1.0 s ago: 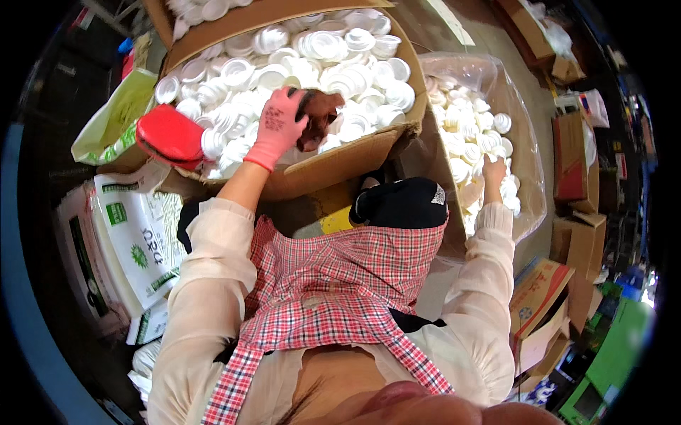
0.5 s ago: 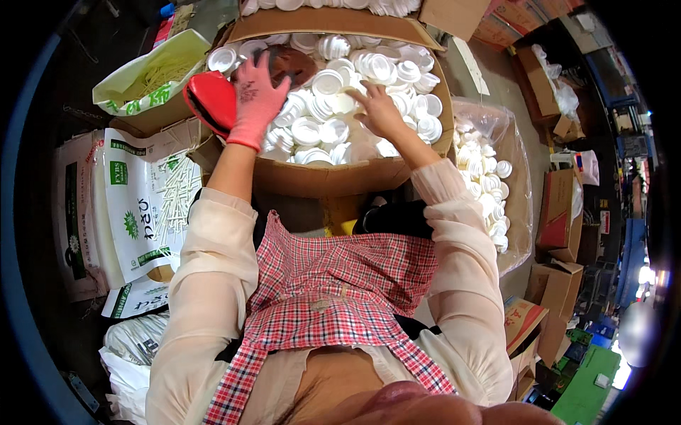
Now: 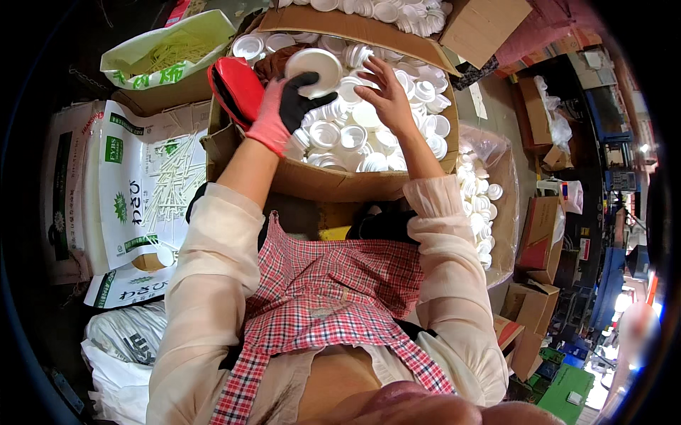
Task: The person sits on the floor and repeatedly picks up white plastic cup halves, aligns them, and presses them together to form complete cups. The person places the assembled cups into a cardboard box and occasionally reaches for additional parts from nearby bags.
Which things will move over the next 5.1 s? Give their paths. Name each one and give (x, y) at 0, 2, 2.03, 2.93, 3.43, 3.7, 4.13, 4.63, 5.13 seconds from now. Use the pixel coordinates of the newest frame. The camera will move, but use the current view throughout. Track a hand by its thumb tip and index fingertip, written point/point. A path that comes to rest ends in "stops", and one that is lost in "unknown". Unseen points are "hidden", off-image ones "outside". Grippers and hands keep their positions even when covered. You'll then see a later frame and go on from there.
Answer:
shallow cream plastic cup half: (313, 72) (355, 99) (353, 100) (366, 105) (373, 103) (375, 104) (377, 119) (474, 190) hidden
ribbed white plastic cup half: hidden (400, 107) (400, 105) (391, 116) (381, 112) (381, 113) (384, 123) (474, 190) hidden
left hand: (315, 83)/(320, 73) (375, 128)/(368, 86) (374, 128)/(366, 87) (376, 127)/(374, 93) (358, 91)/(381, 76) (367, 104)/(377, 79) (379, 137)/(376, 104) (353, 95)/(365, 81) (318, 75)/(331, 74)
right hand: (351, 94)/(363, 65) (399, 123)/(402, 86) (394, 130)/(405, 85) (376, 138)/(408, 95) (369, 138)/(398, 95) (368, 140)/(396, 95) (417, 87)/(384, 102) (475, 181)/(479, 183) (418, 135)/(421, 124)

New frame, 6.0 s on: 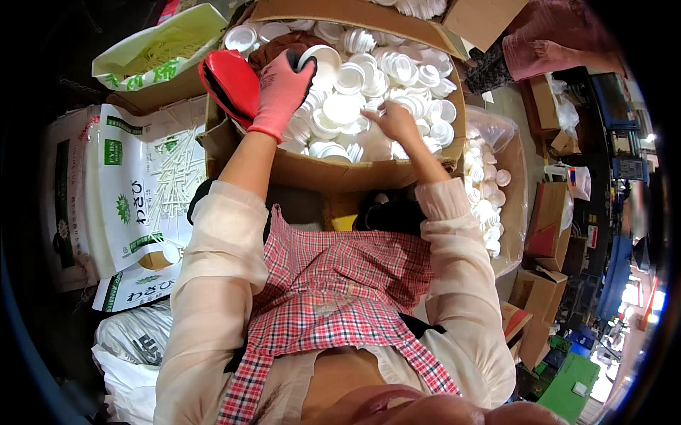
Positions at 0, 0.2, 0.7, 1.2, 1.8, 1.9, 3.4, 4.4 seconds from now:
shallow cream plastic cup half: (320, 66) (320, 76) (347, 72) (364, 88) (359, 86) (356, 81) (374, 101) (390, 114)
ribbed white plastic cup half: hidden hidden (403, 88) (403, 102) (437, 102) (433, 112) (385, 107) (398, 116)
left hand: (313, 65)/(303, 61) (308, 67)/(326, 62) (346, 74)/(355, 56) (367, 92)/(378, 65) (345, 74)/(371, 62) (321, 55)/(368, 56) (388, 127)/(386, 79) (399, 132)/(395, 97)
right hand: (364, 114)/(381, 109) (378, 108)/(387, 110) (422, 96)/(421, 79) (421, 107)/(401, 85) (416, 126)/(445, 84) (425, 139)/(442, 91) (387, 133)/(400, 91) (441, 88)/(397, 95)

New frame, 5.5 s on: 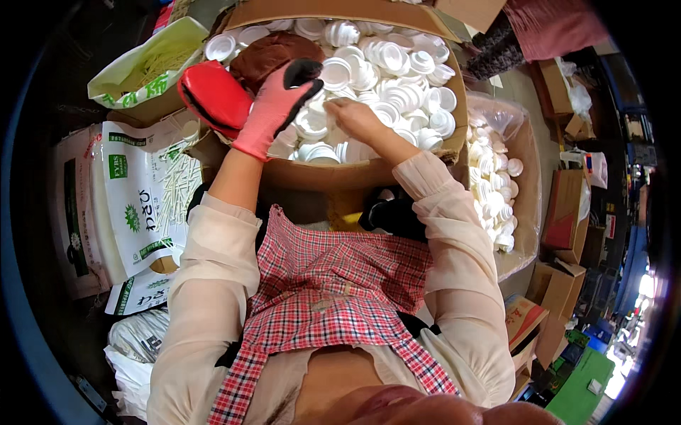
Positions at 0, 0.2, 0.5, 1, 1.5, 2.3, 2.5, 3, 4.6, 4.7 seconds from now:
shallow cream plastic cup half: hidden (324, 82) (290, 76) (311, 83) (305, 74) (329, 91) (332, 92) (334, 92) hidden hidden
ribbed white plastic cup half: hidden hidden hidden (360, 88) (393, 83) (345, 99) (344, 98) (342, 98) hidden hidden
left hand: (309, 83)/(312, 68) (307, 92)/(300, 71) (287, 90)/(301, 68) (332, 102)/(318, 61) (269, 53)/(323, 54) (349, 108)/(339, 66) (352, 111)/(344, 63) (352, 111)/(343, 59) (295, 83)/(300, 67) (303, 80)/(311, 67)
right hand: (341, 115)/(331, 103) (340, 82)/(334, 81) (362, 137)/(354, 126) (374, 97)/(380, 82) (417, 88)/(405, 61) (345, 128)/(361, 79) (345, 129)/(354, 82) (351, 129)/(349, 85) (425, 142)/(429, 129) (404, 141)/(405, 120)

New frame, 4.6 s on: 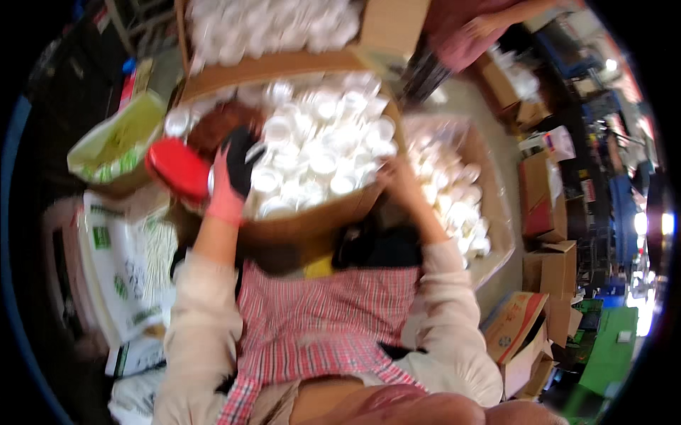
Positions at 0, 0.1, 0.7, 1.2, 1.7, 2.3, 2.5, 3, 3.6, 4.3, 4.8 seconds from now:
shallow cream plastic cup half: (171, 319) (171, 319) (171, 319) (171, 319) (171, 319) (171, 319) (171, 303) (174, 257) hidden hidden (130, 196)
shallow cream plastic cup half: (168, 199) (168, 199) (168, 199) (168, 199) (168, 199) (168, 199) (168, 199) (168, 199) (168, 199) (176, 193) (131, 186)
shallow cream plastic cup half: hidden hidden hidden hidden hidden (174, 316) (174, 316) (174, 316) (164, 315) (146, 270) (129, 199)
left hand: (250, 146)/(252, 130) (255, 142)/(261, 129) (252, 139)/(263, 132) (263, 139)/(271, 135) (247, 139)/(254, 129) (183, 269)/(169, 258) (214, 259)/(203, 245) (176, 251)/(166, 248) (179, 303)/(168, 300) (183, 201)/(169, 195) (152, 204)/(127, 188)
right hand: (380, 176)/(382, 163) (360, 180)/(358, 160) (344, 183)/(333, 165) (345, 186)/(336, 167) (344, 179)/(336, 160) (352, 175)/(344, 160) (359, 175)/(351, 162) (354, 175)/(349, 164) (357, 173)/(353, 161) (360, 184)/(357, 172) (255, 133)/(264, 117)

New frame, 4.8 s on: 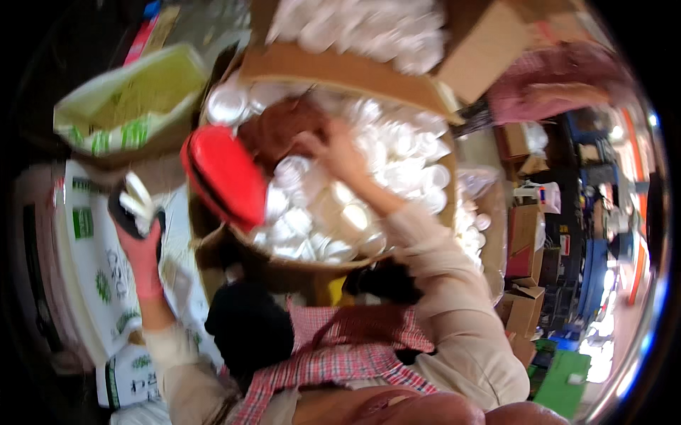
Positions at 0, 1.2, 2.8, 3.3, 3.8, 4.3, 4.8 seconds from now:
brown cloth rag: (285, 127) (415, 236) (452, 246) (406, 267) (427, 236) (370, 223) (432, 278)
left hand: (160, 212)/(126, 184) (387, 192)/(394, 166) (351, 188)/(344, 165) (351, 151)/(379, 158) (315, 143)/(306, 139) (338, 158)/(321, 144) (372, 190)/(373, 172)
right hand: (309, 146)/(321, 128) (390, 221)/(396, 203) (420, 211)/(423, 191) (369, 240)/(373, 225) (406, 198)/(404, 183) (343, 216)/(337, 203) (373, 221)/(382, 203)

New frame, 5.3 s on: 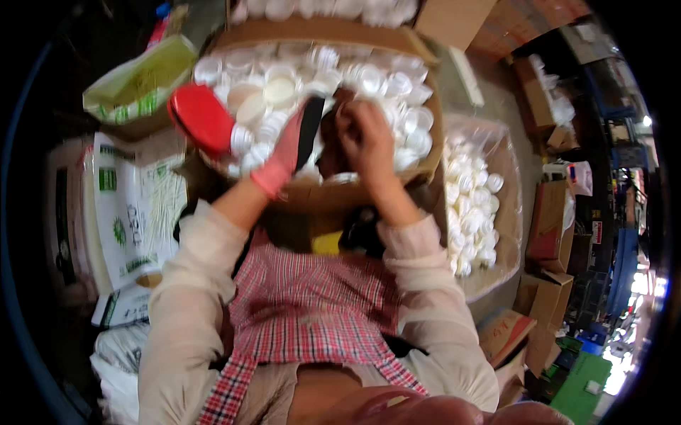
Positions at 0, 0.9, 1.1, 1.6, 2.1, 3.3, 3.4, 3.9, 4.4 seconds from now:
brown cloth rag: (337, 138) (350, 168) (337, 165) (345, 166) stops
shallow cream plastic cup half: hidden hidden hidden (284, 107) (281, 88) (318, 94) (309, 89) (288, 90) (309, 108)
ribbed white plastic cup half: hidden hidden hidden hidden hidden (335, 139) (325, 143) (360, 108) (369, 110)
left hand: (328, 117)/(330, 98) (253, 70)/(252, 77) (247, 67)/(250, 73) (276, 103)/(274, 93) (250, 66)/(285, 60) (286, 73)/(308, 68) (288, 86)/(300, 56) (254, 63)/(303, 57) (319, 122)/(312, 78)
right hand: (344, 131)/(344, 117) (369, 151)/(365, 133) (343, 143)/(353, 112) (319, 85)/(315, 90) (330, 87)/(340, 85) (352, 156)/(326, 130) (337, 160)/(315, 127) (373, 128)/(371, 81) (351, 139)/(373, 85)

